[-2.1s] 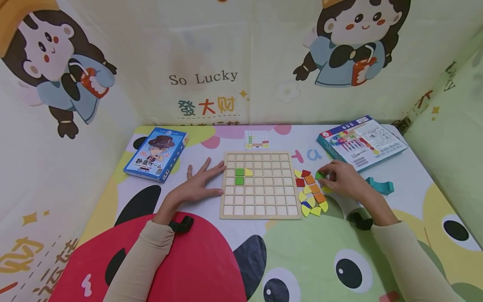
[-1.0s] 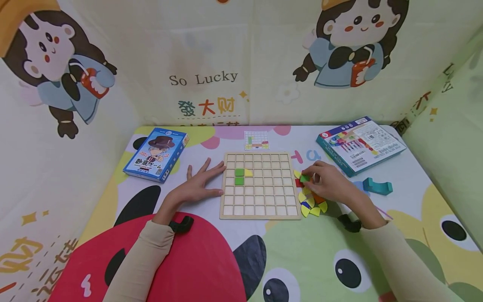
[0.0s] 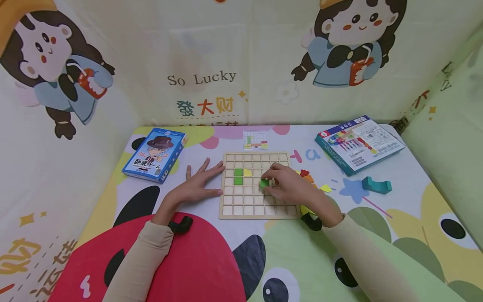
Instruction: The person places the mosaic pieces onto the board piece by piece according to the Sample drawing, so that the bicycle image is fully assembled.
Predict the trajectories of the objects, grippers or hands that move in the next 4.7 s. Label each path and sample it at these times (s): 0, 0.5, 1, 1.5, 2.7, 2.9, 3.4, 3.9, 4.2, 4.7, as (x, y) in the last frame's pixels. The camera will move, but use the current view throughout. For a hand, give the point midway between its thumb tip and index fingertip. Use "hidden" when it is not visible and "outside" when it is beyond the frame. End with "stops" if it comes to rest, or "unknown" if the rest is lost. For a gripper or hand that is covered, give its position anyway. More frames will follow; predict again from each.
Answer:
green square tile: (264, 184) (249, 187) (241, 187) stops
right hand: (263, 188) (247, 190) (237, 192) (234, 195) (235, 194) (235, 193) (235, 193) (245, 181) stops

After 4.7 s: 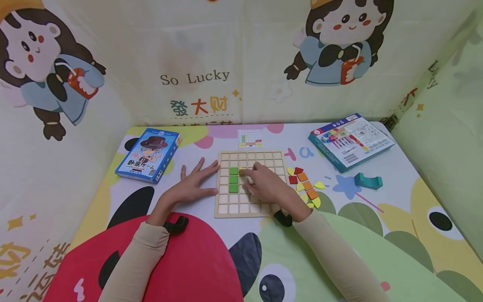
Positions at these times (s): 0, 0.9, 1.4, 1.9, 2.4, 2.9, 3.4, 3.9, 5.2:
right hand: (240, 181) (278, 168) (311, 175) (319, 186) (320, 189) (321, 190) (323, 190) stops

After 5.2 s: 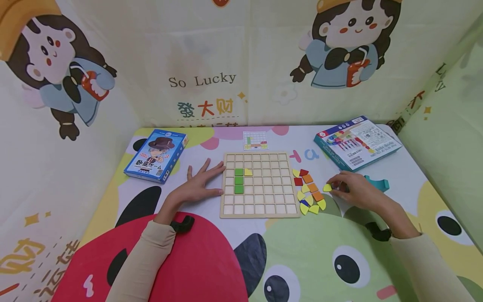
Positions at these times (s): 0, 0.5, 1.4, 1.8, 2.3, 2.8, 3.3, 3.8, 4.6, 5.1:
yellow quarter-circle tile: (328, 188) (327, 187) (287, 191) (266, 195) (247, 196) (235, 199) (229, 199) stops
right hand: (331, 192) (331, 190) (291, 196) (269, 199) (249, 199) (236, 203) (230, 202) (229, 202) (230, 203) (237, 205)

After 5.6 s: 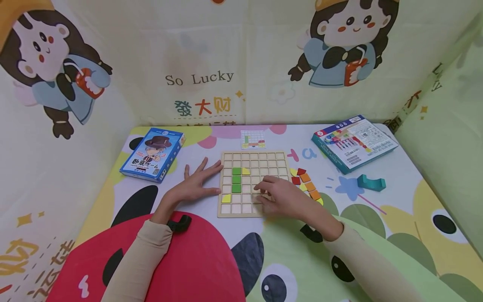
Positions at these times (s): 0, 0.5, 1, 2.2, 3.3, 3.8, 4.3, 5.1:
yellow quarter-circle tile: (320, 201) hidden hidden (319, 201) (324, 201) (325, 200) (319, 197) (293, 195)
right hand: (256, 199) (279, 198) (310, 201) (321, 207) (323, 206) (325, 206) (319, 203) (293, 200)

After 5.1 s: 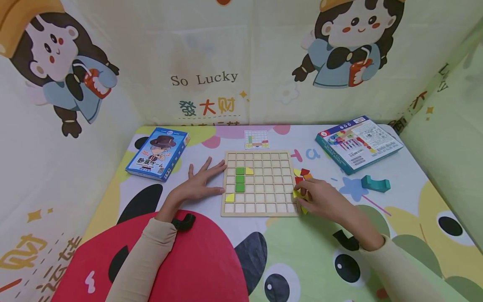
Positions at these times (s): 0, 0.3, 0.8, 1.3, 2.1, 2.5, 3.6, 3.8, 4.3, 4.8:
yellow quarter-circle tile: (297, 195) (288, 193) (275, 193) (260, 195) (243, 197) stops
right hand: (296, 200) (289, 198) (275, 198) (260, 200) (239, 201) (236, 201) (240, 201) (246, 201) (266, 202) (291, 204)

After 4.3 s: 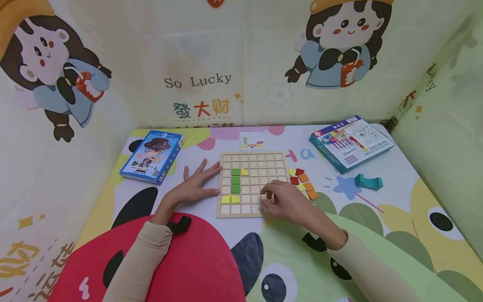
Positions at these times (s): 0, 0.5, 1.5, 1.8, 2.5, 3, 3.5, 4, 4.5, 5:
right hand: (261, 202) (286, 204) (309, 212) (311, 213) (310, 215) (310, 215) (311, 218) stops

